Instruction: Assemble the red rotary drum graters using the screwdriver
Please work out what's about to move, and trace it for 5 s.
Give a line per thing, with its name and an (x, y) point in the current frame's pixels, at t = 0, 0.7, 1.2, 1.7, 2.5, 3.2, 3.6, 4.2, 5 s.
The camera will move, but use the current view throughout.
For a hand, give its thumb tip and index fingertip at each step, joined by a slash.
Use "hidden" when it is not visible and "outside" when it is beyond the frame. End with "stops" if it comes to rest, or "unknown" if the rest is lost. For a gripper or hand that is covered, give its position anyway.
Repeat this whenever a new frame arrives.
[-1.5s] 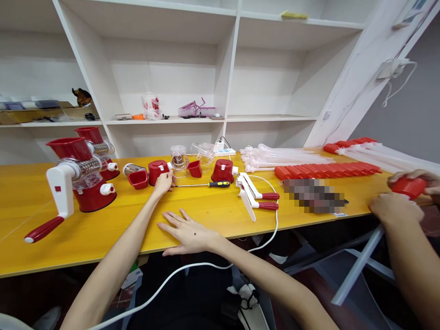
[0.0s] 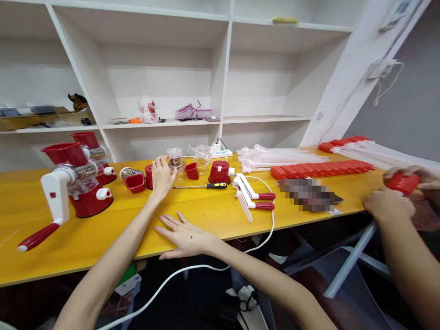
clear plastic grater housing: (175, 159) (176, 159) (176, 190) (189, 195) (188, 199) (194, 206) (198, 227) (195, 222) (191, 193)
left hand: (172, 166)/(166, 155) (168, 157)/(167, 156) (162, 189)/(161, 180) (172, 206)/(175, 193) (144, 184)/(128, 175) (146, 183)/(128, 180) (144, 185)/(127, 180) (144, 185)/(128, 180) (150, 192)/(135, 181)
right hand: (157, 261)/(155, 227) (157, 260)/(155, 227) (154, 271)/(155, 262) (182, 201)/(187, 174) (195, 189)/(191, 175) (202, 193)/(188, 180) (205, 215)/(202, 191) (204, 211)/(201, 191) (203, 191)/(197, 173)

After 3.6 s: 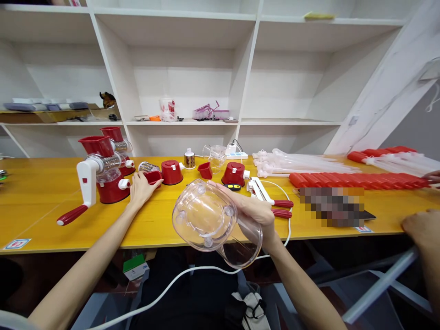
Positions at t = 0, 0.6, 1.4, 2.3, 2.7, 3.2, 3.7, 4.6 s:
clear plastic grater housing: (214, 223) (212, 218) (205, 191) stops
red rectangular pusher cup: (153, 178) (152, 178) (156, 182) (172, 199) stops
black and yellow screwdriver: (232, 188) (232, 188) (232, 188) (232, 188) (208, 188) (215, 175) (141, 215) (138, 211)
left hand: (161, 179)/(146, 173) (160, 179)/(146, 173) (166, 187)/(153, 174) (181, 205)/(173, 191) (182, 209)/(173, 189) (179, 208)/(172, 189) (179, 204)/(172, 191) (179, 204)/(172, 190)
right hand: (222, 212)/(223, 188) (221, 208)/(223, 187) (217, 190)/(213, 172) (227, 184)/(227, 187) (217, 195)/(217, 188) (235, 179)/(235, 178) (220, 204)/(219, 200) (204, 204)/(203, 204)

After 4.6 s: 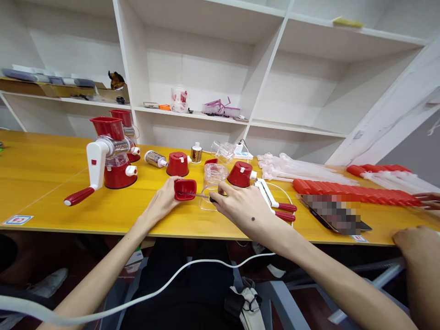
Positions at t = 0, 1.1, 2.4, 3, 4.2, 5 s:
clear plastic grater housing: (214, 183) (214, 183) (214, 183) (214, 183) (220, 185) (226, 189)
black and yellow screwdriver: (210, 197) (226, 189) (245, 190) (238, 189) (292, 146) (304, 115)
left hand: (188, 197)/(182, 181) (172, 172)/(172, 162) (159, 156)/(161, 156) (162, 156)/(161, 157) (221, 183)/(215, 160) (228, 195)/(216, 175)
right hand: (218, 199)/(216, 198) (228, 195)/(225, 187) (244, 198)/(238, 188) (237, 197)/(233, 189) (297, 158)/(303, 158) (325, 77)/(333, 87)

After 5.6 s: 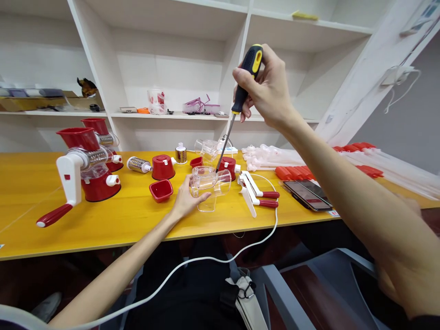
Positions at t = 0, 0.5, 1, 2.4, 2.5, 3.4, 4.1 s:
black and yellow screwdriver: (235, 111) (229, 115) (231, 115) (229, 117) stops
left hand: (211, 193)/(199, 179) (210, 193)/(200, 177) (210, 194)/(199, 178) (211, 187)/(205, 172) stops
right hand: (230, 72)/(251, 71) (217, 78)/(241, 74) (220, 81)/(243, 78) (240, 71)/(232, 62) (240, 72)/(232, 61) (241, 63)/(233, 59) (234, 61)/(229, 63)

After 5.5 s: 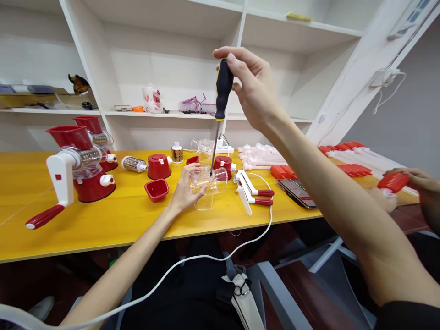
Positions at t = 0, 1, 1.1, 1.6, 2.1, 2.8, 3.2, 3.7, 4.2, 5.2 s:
right hand: (227, 59)/(217, 59) (230, 63)/(218, 57) (227, 63)/(221, 58) (226, 63)/(224, 60) (224, 65)/(223, 61) (225, 61)/(221, 63) (224, 62)/(219, 62) (230, 55)/(220, 61) (227, 52)/(217, 63) (213, 65)/(216, 67)

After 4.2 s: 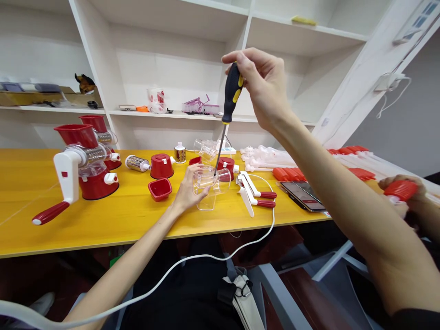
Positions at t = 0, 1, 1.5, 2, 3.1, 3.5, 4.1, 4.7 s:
red rectangular pusher cup: (160, 190) (160, 190) (160, 190) (160, 190) (160, 190) (160, 190) (167, 198) (171, 200)
black and yellow screwdriver: (226, 120) (224, 120) (249, 102) (255, 156) (275, 156) (286, 156) (234, 183) (211, 191)
left hand: (210, 187)/(205, 171) (210, 187)/(205, 171) (210, 186)/(205, 170) (206, 188)/(196, 165) (213, 171)/(210, 162) (199, 164)/(203, 154) (169, 208)/(165, 190) (174, 210)/(168, 191)
right hand: (236, 56)/(225, 66) (223, 68)/(225, 70) (269, 51)/(274, 58) (305, 149)/(297, 157) (325, 159)/(323, 162) (339, 164)/(336, 164) (269, 174)/(273, 164) (215, 197)/(226, 180)

